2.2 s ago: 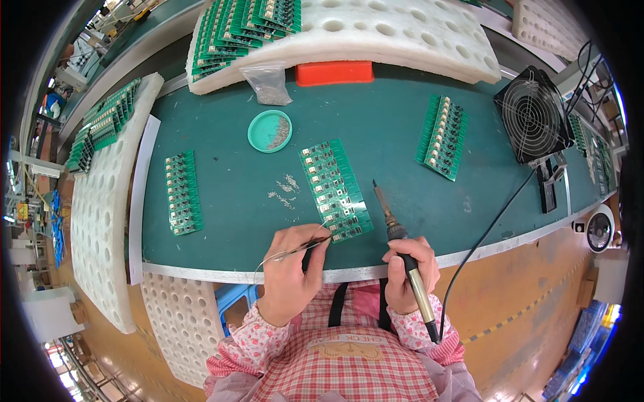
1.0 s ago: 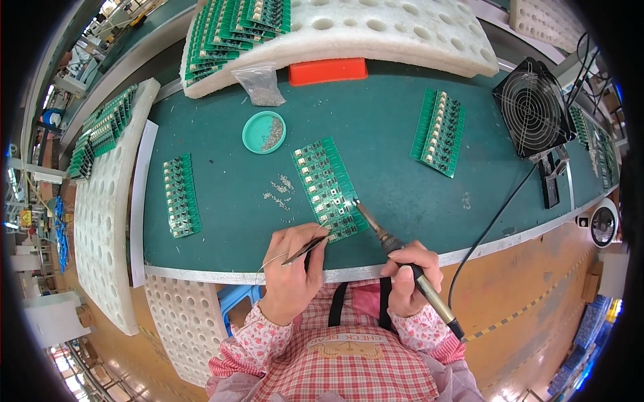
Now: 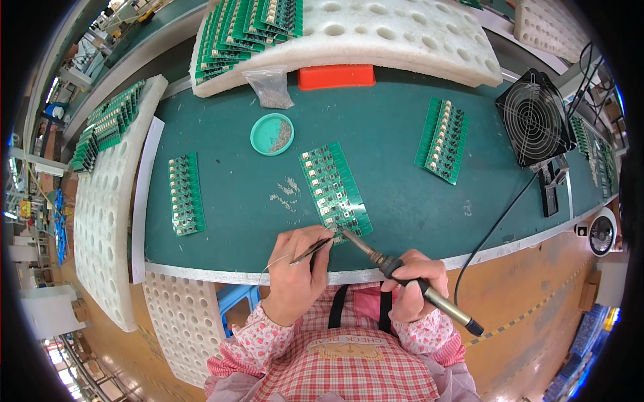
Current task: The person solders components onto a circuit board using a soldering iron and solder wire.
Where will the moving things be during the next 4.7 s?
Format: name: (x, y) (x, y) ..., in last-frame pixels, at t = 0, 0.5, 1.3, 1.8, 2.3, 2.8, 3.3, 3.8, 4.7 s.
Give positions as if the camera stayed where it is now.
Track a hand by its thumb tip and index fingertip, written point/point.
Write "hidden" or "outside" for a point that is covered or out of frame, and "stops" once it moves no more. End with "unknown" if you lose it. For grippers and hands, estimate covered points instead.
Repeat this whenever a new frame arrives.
soldering iron: (408, 278) (406, 272) (405, 280) (386, 241) (379, 227) (386, 230) (387, 232) (378, 232) (397, 240)
black tweezers: (313, 249) (311, 251) (313, 250) (306, 249) (269, 239) (268, 238) (272, 238) (280, 242) (308, 255)
solder wire: (287, 255) (285, 256) (286, 256) (281, 256) (254, 244) (255, 244) (256, 246) (261, 249) (285, 262)
left hand: (324, 244)/(327, 234) (324, 243)/(327, 233) (324, 243)/(327, 233) (319, 246)/(321, 237) (286, 235)/(285, 230) (287, 234)/(285, 227) (287, 234)/(288, 229) (296, 239)/(298, 233) (324, 249)/(328, 243)
right hand: (403, 282)/(400, 271) (389, 268)/(387, 262) (384, 274)/(386, 269) (361, 247)/(374, 219) (353, 237)/(370, 202) (358, 239)/(376, 208) (358, 240)/(377, 209) (354, 243)/(369, 209) (371, 244)/(389, 217)

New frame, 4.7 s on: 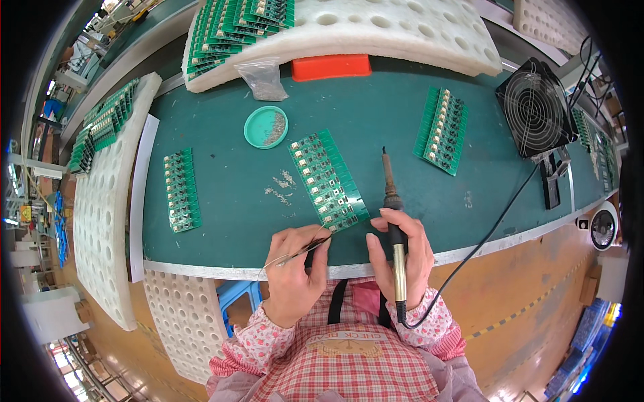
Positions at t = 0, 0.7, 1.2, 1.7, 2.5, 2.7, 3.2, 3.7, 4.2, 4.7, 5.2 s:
soldering iron: (395, 233) (405, 252) (412, 266) (407, 273) (406, 278) (403, 280) (392, 287) (408, 284) (386, 235) (380, 210) (381, 243)
black tweezers: (305, 249) (306, 252) (308, 252) (309, 249) (308, 251) (309, 251) (310, 250) (312, 250) (287, 259) (227, 175) (233, 176)
solder wire: (282, 256) (282, 258) (284, 258) (285, 255) (285, 257) (284, 257) (285, 257) (286, 257) (265, 263) (186, 214) (300, 261)
green circuit board panel: (329, 181) (329, 181) (329, 181) (329, 181) (329, 181) (329, 181) (329, 181) (329, 181) (329, 181) (341, 186) (357, 182)

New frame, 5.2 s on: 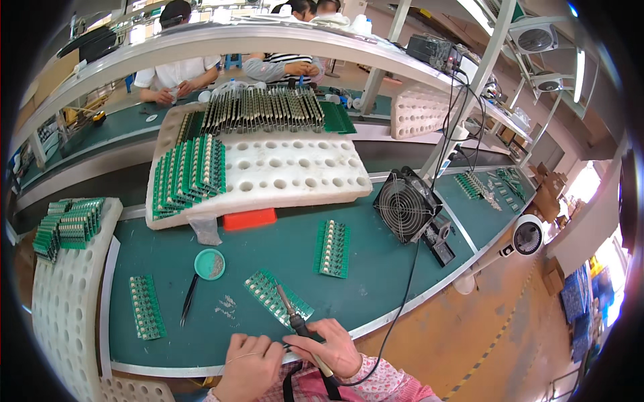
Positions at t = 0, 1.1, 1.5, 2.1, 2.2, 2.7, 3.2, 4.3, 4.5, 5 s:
soldering iron: (305, 333) (350, 357) (348, 357) (349, 364) (357, 360) (350, 359) (335, 370) (370, 350) (363, 351) (354, 351)
solder wire: (249, 355) (261, 350) (263, 350) (263, 350) (264, 350) (265, 350) (266, 350) (274, 347) stops
green circuit board panel: (278, 297) (278, 297) (278, 297) (278, 297) (278, 297) (278, 297) (279, 296) (296, 300) stops
left hand: (282, 350)/(274, 352) (292, 344)/(286, 349) (294, 343)/(288, 346) (294, 343)/(287, 347) (294, 343)/(288, 347) (295, 342)/(289, 346) (296, 343)/(290, 343) (303, 341)/(297, 344) stops
right hand: (296, 350)/(289, 337) (334, 355)/(341, 349) (331, 356)/(336, 350) (333, 361)/(338, 358) (343, 356)/(349, 353) (336, 355)/(343, 351) (325, 366)/(323, 360) (353, 345)/(357, 342) (345, 344)/(350, 341) (336, 345)/(341, 341)

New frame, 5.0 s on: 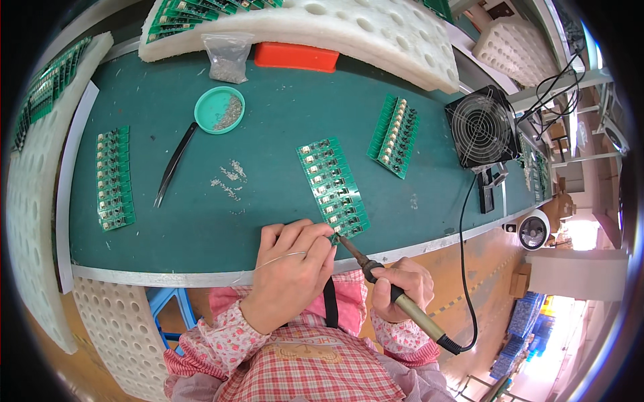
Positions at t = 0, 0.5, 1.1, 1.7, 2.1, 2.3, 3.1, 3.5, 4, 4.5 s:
soldering iron: (392, 288) (374, 301) (370, 226) (376, 299) (366, 302) (363, 302) (395, 293) (371, 295) (364, 293) (349, 299)
solder wire: (289, 253) (288, 256) (274, 253) (270, 249) (269, 249) (270, 248) (265, 248) (270, 244) stops
green circuit board panel: (333, 189) (333, 190) (326, 188) (305, 188) stops
left hand: (328, 252)/(324, 251) (327, 253)/(323, 252) (322, 256)/(314, 256) (316, 251)/(311, 248) (315, 250)/(310, 249) (315, 250)/(309, 249) (311, 249)/(304, 254) (309, 244)/(304, 244) (309, 241)/(308, 238) (308, 242)/(308, 237)
right hand: (371, 272)/(380, 271) (356, 279)/(363, 279) (337, 244)/(365, 210) (364, 285)/(374, 285) (353, 286)/(360, 287) (350, 285)/(358, 285) (375, 282)/(387, 280) (355, 282)/(365, 279) (348, 278)/(356, 275) (337, 286)/(341, 283)

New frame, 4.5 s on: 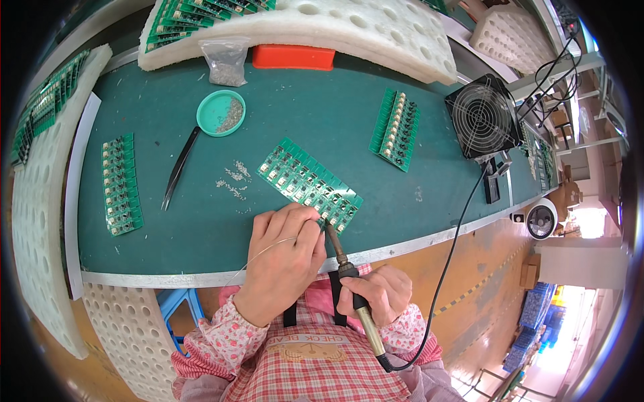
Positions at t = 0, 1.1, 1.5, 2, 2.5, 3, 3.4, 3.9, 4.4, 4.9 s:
soldering iron: (357, 293) (380, 284) (373, 281) (361, 284) (352, 286) (381, 267) (376, 263) (392, 279) (379, 284) (377, 286)
solder wire: (280, 241) (268, 234) (268, 232) (271, 232) (270, 232) (272, 259) (267, 263) (252, 235) stops
left hand: (314, 239)/(314, 233) (310, 236)/(302, 237) (310, 230)/(304, 229) (310, 229)/(308, 223) (309, 230)/(306, 225) (314, 256)/(312, 252) (310, 265)/(301, 267) (296, 235)/(285, 244) stops
right hand: (344, 280)/(349, 277) (365, 274)/(374, 271) (355, 270)/(364, 268) (345, 268)/(354, 265) (338, 273)/(343, 269) (356, 271)/(364, 260) (350, 266)/(356, 257) (375, 270)/(381, 264) (360, 268)/(366, 268) (360, 273)/(366, 273)

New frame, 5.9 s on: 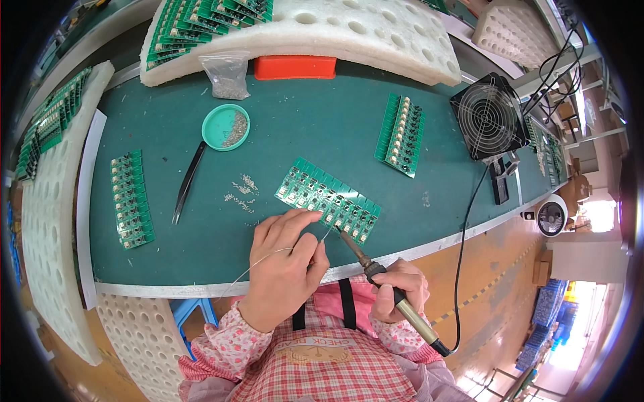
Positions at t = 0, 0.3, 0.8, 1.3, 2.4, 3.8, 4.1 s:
soldering iron: (391, 288) (386, 285) (379, 286) (383, 291) (391, 294) (377, 279) (366, 282)
left hand: (317, 247)/(309, 250) (317, 244)/(314, 244) (317, 244)/(314, 245) (316, 245)/(313, 247) (311, 244)/(306, 249) (310, 237)/(306, 236) (309, 236)/(306, 236)
right hand: (374, 279)/(381, 274) (366, 275)/(374, 269) (360, 274)/(366, 269) (361, 277)/(367, 275) (373, 281)/(379, 280) (354, 270)/(364, 262) (351, 268)/(354, 265)

